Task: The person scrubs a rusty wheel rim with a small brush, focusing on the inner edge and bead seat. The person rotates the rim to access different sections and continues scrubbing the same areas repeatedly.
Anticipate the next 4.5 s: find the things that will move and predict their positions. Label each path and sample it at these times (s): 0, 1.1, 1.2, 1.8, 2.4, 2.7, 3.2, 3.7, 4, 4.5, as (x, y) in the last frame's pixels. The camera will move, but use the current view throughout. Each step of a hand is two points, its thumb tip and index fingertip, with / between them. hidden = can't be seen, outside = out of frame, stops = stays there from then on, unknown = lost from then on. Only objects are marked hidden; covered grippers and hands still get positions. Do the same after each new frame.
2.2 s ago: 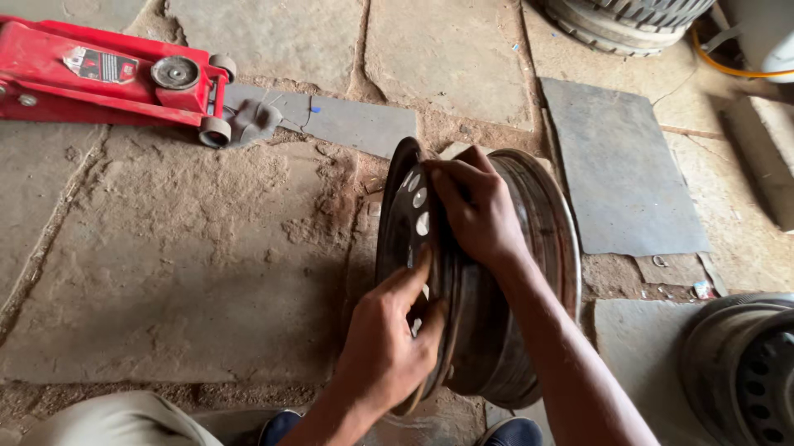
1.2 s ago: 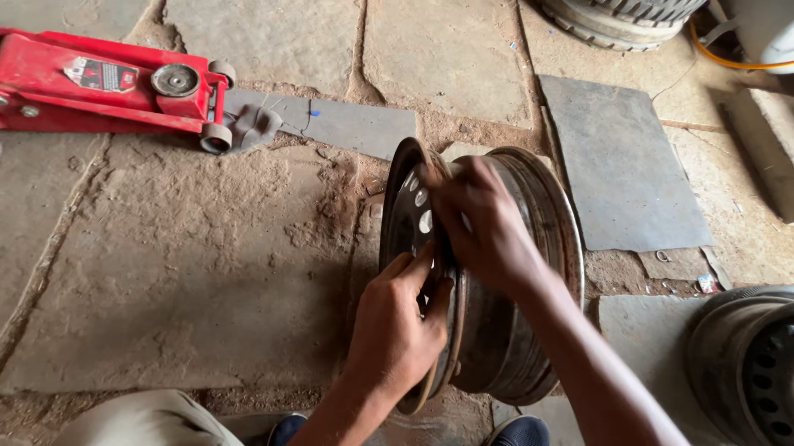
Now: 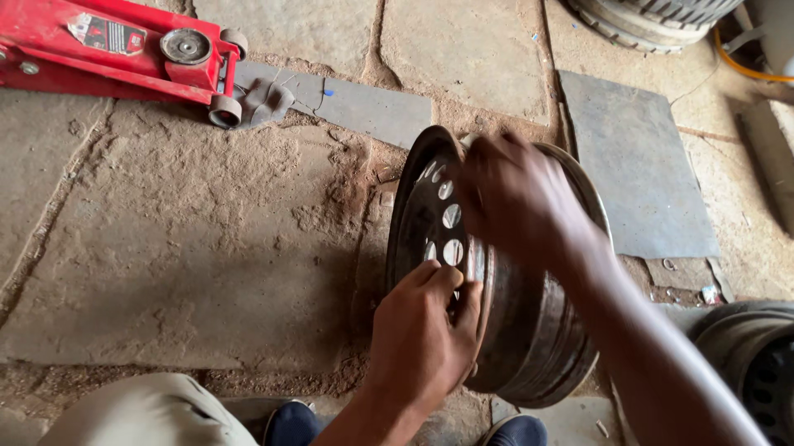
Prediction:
rusty steel wheel rim: (496, 270) (513, 268) (517, 264) (521, 260) (517, 254) (511, 259) (503, 253) (503, 252) (503, 266) (502, 270)
small brown abrasive scrubber: hidden (464, 167) (469, 225) (472, 237) (465, 161) (467, 233) (454, 238) (455, 232) (436, 160) (446, 169)
left hand: (476, 291)/(463, 295) (461, 294)/(458, 233) (452, 292)/(455, 224) (459, 283)/(450, 234) (456, 286)/(449, 240) (450, 285)/(449, 238) (449, 276)/(452, 240) (450, 275)/(444, 238) (453, 273)/(445, 232) (448, 276)/(438, 236)
right hand: (462, 194)/(460, 191) (479, 197)/(472, 195) (478, 249)/(467, 238) (491, 250)/(472, 234) (481, 184)/(469, 192) (472, 244)/(466, 220) (471, 259)/(455, 232) (459, 251)/(440, 215) (459, 201)/(444, 179) (463, 205)/(451, 213)

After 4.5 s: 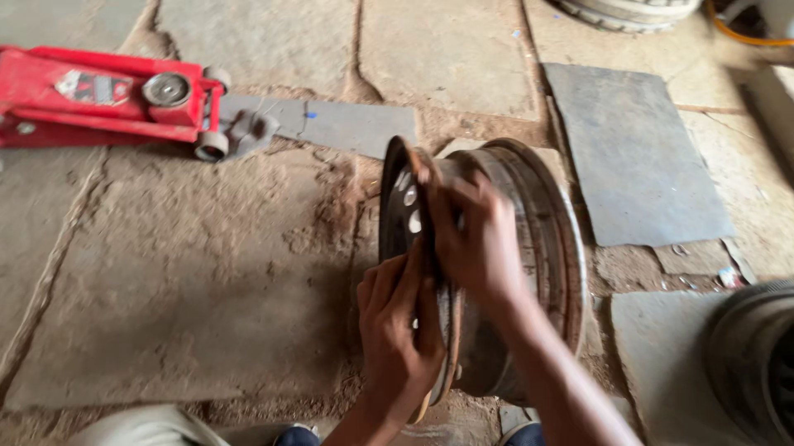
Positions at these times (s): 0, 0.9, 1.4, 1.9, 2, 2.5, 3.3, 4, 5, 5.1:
rusty steel wheel rim: (484, 273) (490, 276) (484, 270) (473, 275) (472, 269) (478, 265) (482, 271) (476, 257) stops
small brown abrasive scrubber: (423, 173) (420, 156) (412, 169) (406, 169) (408, 239) (416, 236) (399, 160) (414, 248) (430, 241) (425, 191)
left hand: (426, 283)/(416, 243) (439, 292)/(428, 248) (449, 293)/(426, 268) (447, 293)/(428, 268) (447, 298)/(431, 278) (454, 305)/(437, 279) (454, 306)/(436, 281) (449, 311)/(434, 281) (423, 310)/(409, 255) (423, 304)/(408, 252)
right hand: (443, 209)/(433, 218) (441, 183)/(423, 164) (436, 204)/(417, 186) (422, 191)/(411, 191) (423, 238)/(414, 233) (432, 232)/(416, 231) (424, 168)/(407, 166) (449, 259)/(422, 246) (441, 251)/(430, 224) (436, 210)/(424, 199)

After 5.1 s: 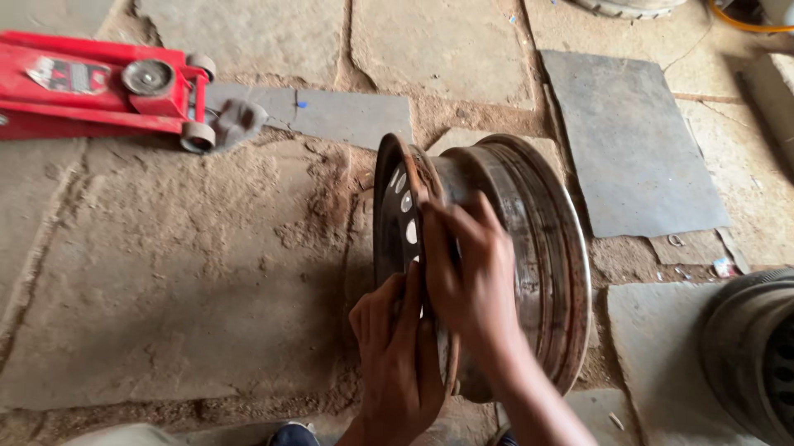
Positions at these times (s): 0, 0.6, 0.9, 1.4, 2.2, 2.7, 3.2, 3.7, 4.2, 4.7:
rusty steel wheel rim: (483, 273) (480, 278) (473, 273) (469, 250) (464, 256) (463, 256) (464, 257) (479, 262) (487, 262) (500, 294)
small brown abrasive scrubber: (424, 203) (414, 156) (434, 253) (406, 224) (410, 229) (402, 240) (433, 241) (434, 268) (442, 242) (505, 158)
left hand: (427, 320)/(409, 266) (429, 303)/(417, 253) (431, 303)/(417, 251) (441, 299)/(421, 265) (448, 304)/(426, 262) (446, 305)/(424, 267) (436, 314)/(420, 263) (424, 316)/(409, 264) (437, 323)/(420, 272) (414, 281)/(387, 240)
right hand: (437, 223)/(423, 211) (427, 184)/(417, 178) (450, 274)/(433, 251) (427, 245)/(404, 219) (433, 237)/(410, 220) (428, 244)/(410, 233) (443, 245)/(425, 227) (455, 277)/(434, 259) (455, 244)/(436, 235) (526, 168)/(519, 190)

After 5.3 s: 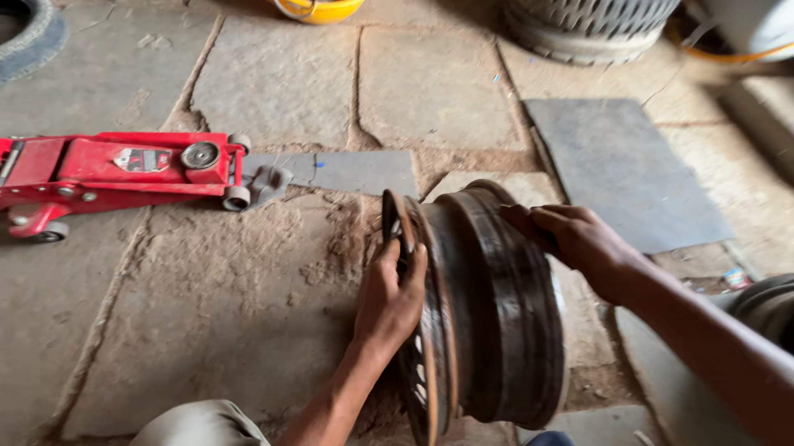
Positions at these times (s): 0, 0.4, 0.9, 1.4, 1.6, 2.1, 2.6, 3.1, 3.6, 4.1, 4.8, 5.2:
rusty steel wheel rim: (475, 310) (477, 331) (465, 268) (460, 254) (469, 248) (481, 260) (473, 247) (452, 236) (455, 239) (450, 240) (450, 242) (461, 235)
small brown abrasive scrubber: (512, 216) (483, 229) (494, 238) (520, 245) (526, 239) (462, 283) (414, 263) (397, 265) (397, 263) (397, 230) (390, 195) (412, 188)
left hand: (411, 246)/(409, 256) (374, 228)/(401, 271) (391, 218)/(399, 263) (416, 277)/(406, 283) (425, 321)/(410, 301) (427, 311)/(412, 291) (416, 319)/(419, 300) (405, 308)/(408, 308) (414, 307)/(407, 300) (418, 306)/(411, 303) (412, 323)/(411, 307) (403, 316)/(408, 302)
right hand: (531, 216)/(518, 226) (508, 224)/(487, 239) (513, 230)/(494, 247) (522, 249)/(517, 258) (544, 253)/(535, 250) (479, 296)/(470, 289) (419, 286)/(411, 256) (405, 280)/(390, 255) (409, 268)/(397, 261) (397, 232)/(387, 223) (390, 218)/(384, 207) (419, 218)/(420, 199)

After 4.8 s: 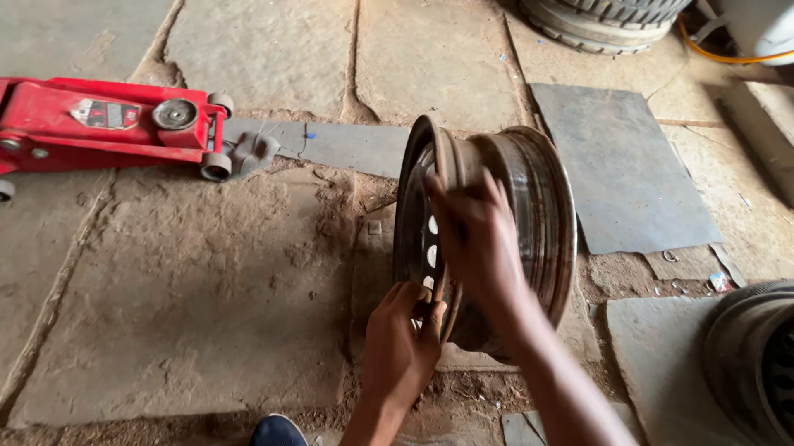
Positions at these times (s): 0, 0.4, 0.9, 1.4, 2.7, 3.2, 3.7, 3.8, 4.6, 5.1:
small brown abrasive scrubber: (432, 181) (451, 175) (447, 169) (450, 160) (454, 195) (452, 194) (448, 182) (445, 153) (437, 247) (446, 235)
left hand: (431, 316)/(431, 299) (422, 308)/(429, 294) (427, 298)/(423, 252) (424, 306)/(427, 249) (417, 311)/(420, 266) (409, 317)/(421, 265) (411, 306)/(424, 257) (412, 298)/(425, 249) (418, 313)/(419, 265) (411, 314)/(425, 270)
right hand: (429, 206)/(423, 193) (454, 208)/(457, 188) (452, 194)/(448, 192) (467, 183)/(439, 198) (451, 203)/(439, 199) (449, 205)/(447, 190) (450, 197)/(445, 187) (452, 176)/(442, 170) (437, 266)/(438, 237) (444, 253)/(438, 245)

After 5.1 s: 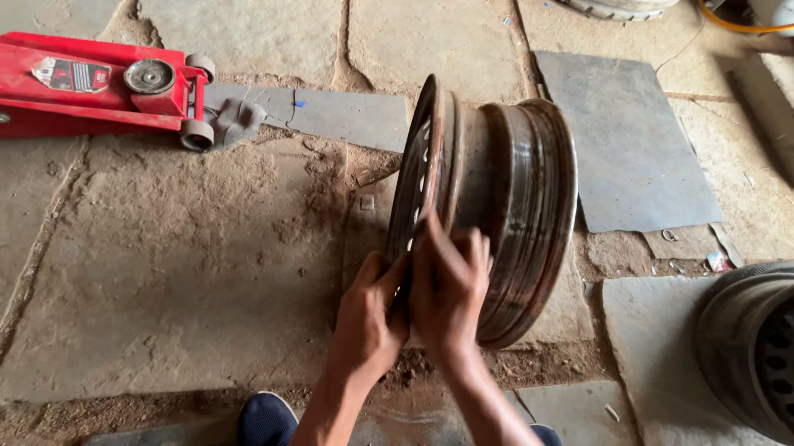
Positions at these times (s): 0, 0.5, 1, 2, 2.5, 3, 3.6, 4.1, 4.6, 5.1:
rusty steel wheel rim: (484, 213) (480, 214) (484, 220) (476, 209) (466, 212) (462, 205) (457, 203) (461, 199) (462, 191) (459, 192)
small brown abrasive scrubber: (429, 216) (445, 237) (432, 212) (424, 211) (424, 235) (428, 212) (419, 260) (428, 210) (432, 208) (424, 202)
left hand: (396, 298)/(409, 252) (405, 269)/(402, 230) (404, 255)/(410, 232) (398, 237)/(403, 210) (404, 240)/(409, 213) (398, 237)/(402, 213) (402, 222)/(397, 197) (402, 214)/(404, 193) (406, 190)/(402, 160) (402, 192)/(401, 163)
right hand: (427, 235)/(421, 226) (466, 241)/(453, 222) (434, 213)/(426, 200) (419, 223)/(418, 202) (420, 231)/(424, 224) (424, 220)/(429, 208) (420, 271)/(426, 240) (426, 218)/(431, 197) (424, 215)/(426, 197) (427, 208)/(426, 195)

